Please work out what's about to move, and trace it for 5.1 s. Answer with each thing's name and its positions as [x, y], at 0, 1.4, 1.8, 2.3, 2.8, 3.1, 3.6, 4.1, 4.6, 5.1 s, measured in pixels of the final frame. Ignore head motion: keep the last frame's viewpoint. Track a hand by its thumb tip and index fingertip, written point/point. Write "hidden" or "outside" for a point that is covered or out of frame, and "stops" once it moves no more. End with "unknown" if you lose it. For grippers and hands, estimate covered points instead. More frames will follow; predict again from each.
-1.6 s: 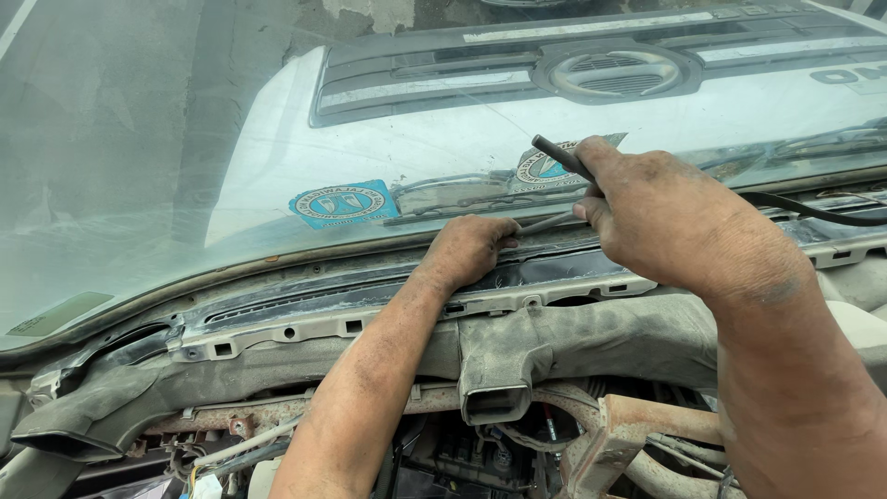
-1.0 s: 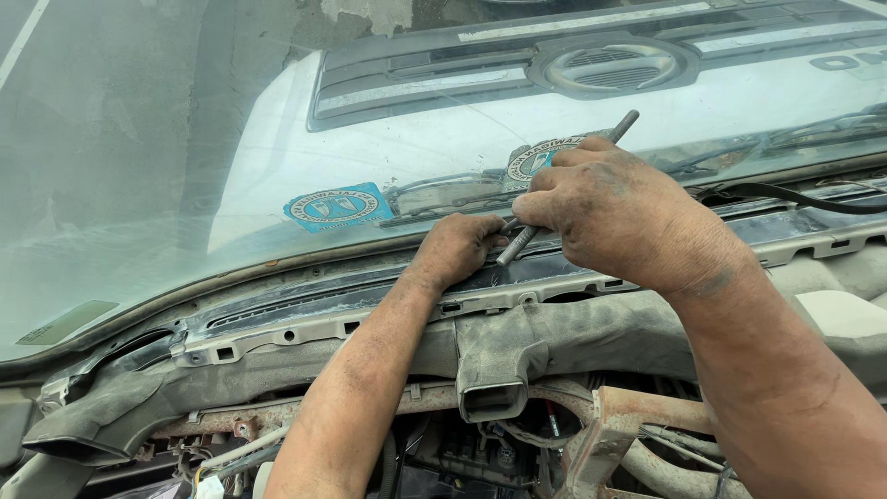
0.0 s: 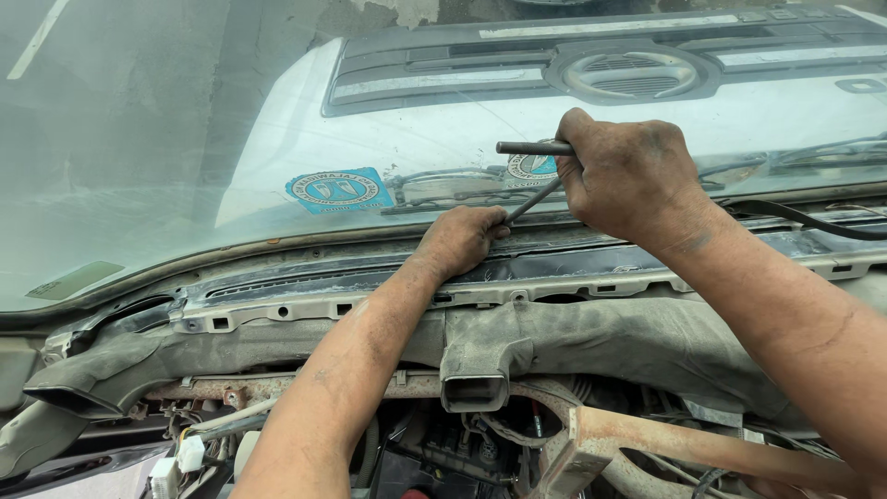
metal T-handle socket wrench: [554, 177] [556, 187] [554, 248] [553, 191] [544, 209] [558, 240] [543, 199] [551, 201] [548, 204] [605, 211]
left hand: [509, 229]/[503, 229] [504, 239]/[504, 234] [499, 243]/[500, 238] [504, 238]/[503, 232] [503, 240]/[496, 238] [499, 242]/[507, 233] [504, 239]/[504, 233] [502, 241]/[505, 232] [500, 239]/[502, 235] [474, 242]/[473, 240]
right hand: [561, 154]/[573, 157] [564, 177]/[591, 176] [560, 202]/[581, 213] [564, 183]/[591, 175] [554, 168]/[574, 182] [574, 188]/[591, 206] [549, 174]/[577, 181] [565, 180]/[584, 177] [548, 191]/[580, 189] [587, 195]/[627, 200]

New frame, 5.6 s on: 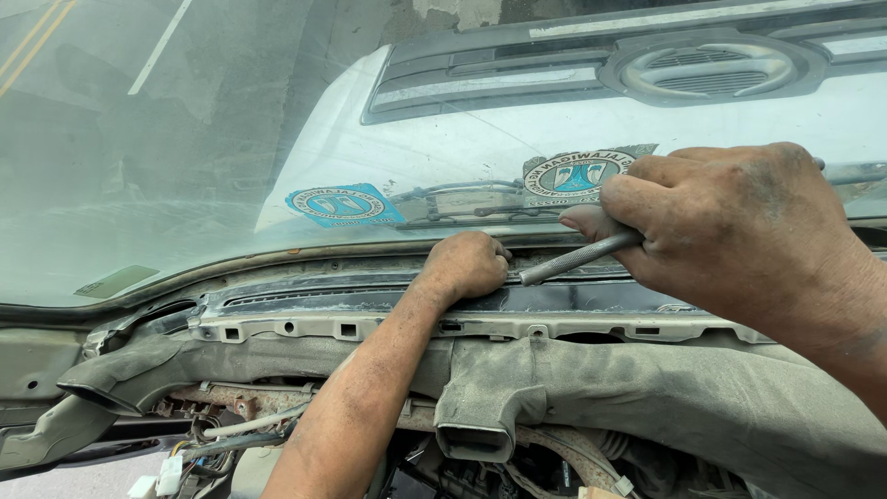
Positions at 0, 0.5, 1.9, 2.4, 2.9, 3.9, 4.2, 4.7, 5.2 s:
metal T-handle socket wrench: [607, 247] [608, 270] [768, 298] [718, 274] [725, 282] [744, 301] [737, 294] [727, 297] [721, 283]
left hand: [494, 267]/[506, 264] [496, 264]/[506, 263] [336, 354]/[337, 278] [301, 350]/[317, 288] [251, 323]/[271, 299] [278, 316]/[282, 305] [277, 318]/[281, 309] [434, 342]/[428, 279] [486, 322]/[514, 285]
right hand: [592, 234]/[628, 223] [620, 255]/[669, 266] [774, 277]/[805, 315] [763, 279]/[801, 308] unknown

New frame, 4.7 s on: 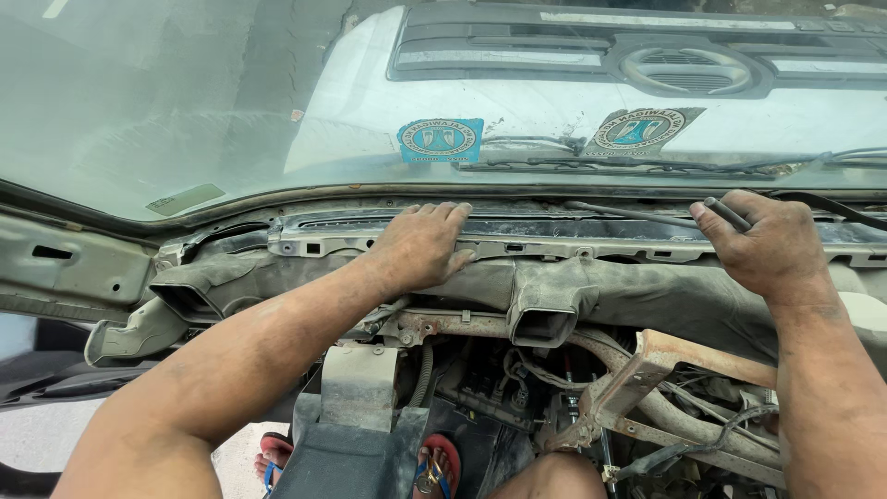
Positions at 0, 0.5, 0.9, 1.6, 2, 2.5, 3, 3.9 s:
metal T-handle socket wrench: [679, 220] [678, 209] [685, 211] [669, 208] [628, 193] [633, 175] [643, 191] [632, 188]
left hand: [460, 260]/[454, 210] [503, 244]/[525, 217] [499, 242]/[517, 220] [554, 222]/[517, 215] [556, 227]/[520, 217] [556, 228]/[521, 215] [567, 235]/[538, 211] [572, 220]/[541, 216]
right hand: [696, 208]/[713, 224] [696, 195]/[715, 215] [700, 193]/[718, 212] [692, 207]/[712, 219] [640, 198]/[663, 192] [646, 167]/[676, 168] [665, 181]/[693, 186] [633, 178]/[636, 190]

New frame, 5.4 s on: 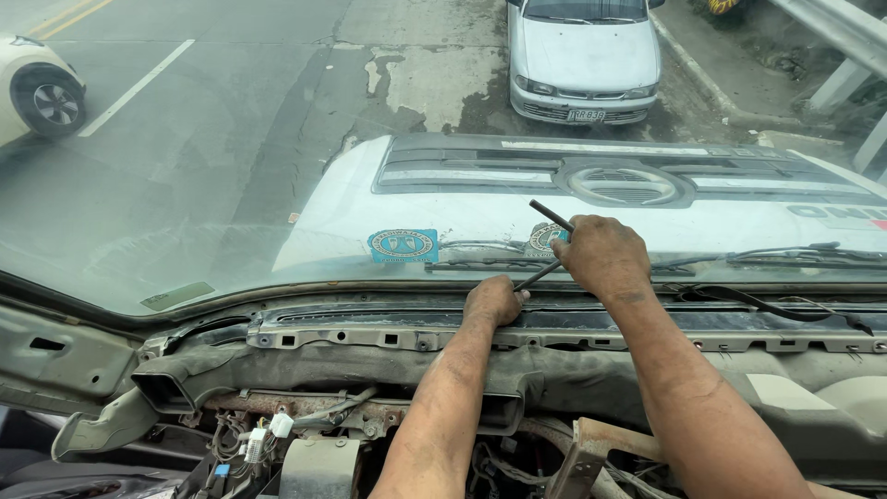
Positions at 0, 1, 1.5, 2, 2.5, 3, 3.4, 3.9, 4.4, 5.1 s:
metal T-handle socket wrench: [554, 261] [548, 261] [558, 261] [555, 261] [564, 266] [557, 267] [564, 262] [558, 258] [574, 265] [568, 262]
right hand: [554, 244]/[578, 247] [538, 237]/[564, 259] [555, 243]/[573, 255] [551, 238]/[566, 248] [557, 238]/[584, 251] [555, 241]/[575, 257] [558, 239]/[579, 251] [546, 243]/[563, 249] [560, 234]/[592, 257] [560, 242]/[580, 249]

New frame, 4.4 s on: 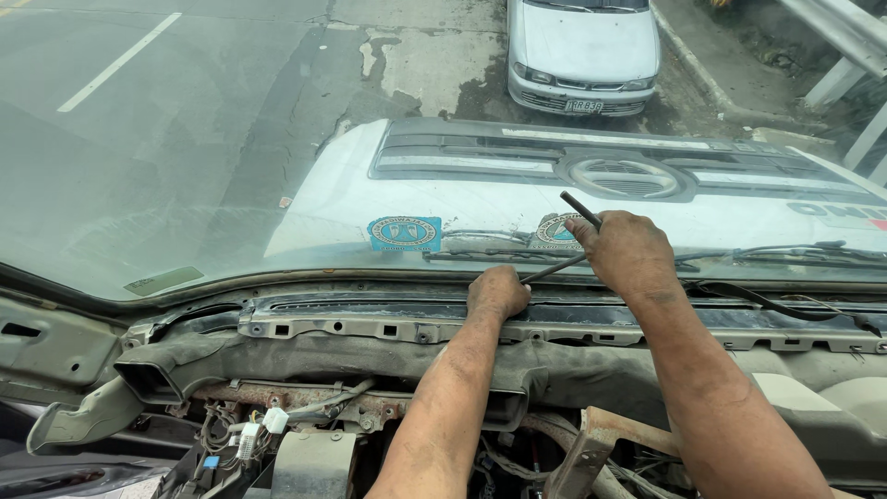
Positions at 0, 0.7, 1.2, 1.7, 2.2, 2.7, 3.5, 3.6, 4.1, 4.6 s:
right hand: [562, 226]/[594, 250] [562, 234]/[582, 241] [550, 243]/[571, 237] [555, 236]/[587, 234] [542, 233]/[576, 238] [552, 237]/[583, 258] [559, 238]/[592, 249] [556, 243]/[592, 259] [595, 248]/[596, 223] [585, 254]/[572, 261]

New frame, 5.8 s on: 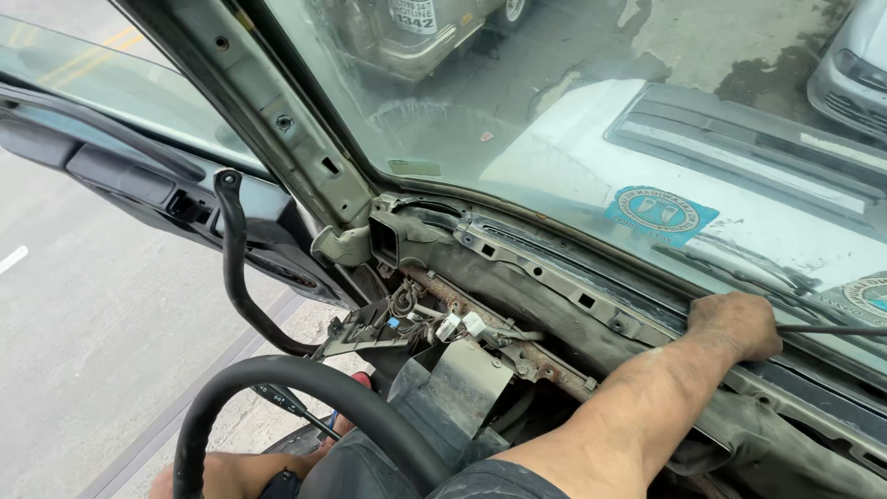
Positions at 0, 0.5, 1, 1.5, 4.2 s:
metal T-handle socket wrench: [838, 330] [863, 328] [876, 328] outside hidden
truck door with dark inner panel: [159, 194] [159, 194] [159, 194] [159, 194] [205, 377]
left hand: [758, 336]/[748, 331] [752, 336]/[741, 327] [752, 336]/[740, 325] [753, 333]/[745, 327] [226, 342]/[214, 344]
right hand: [816, 281]/[804, 275] outside outside outside unknown

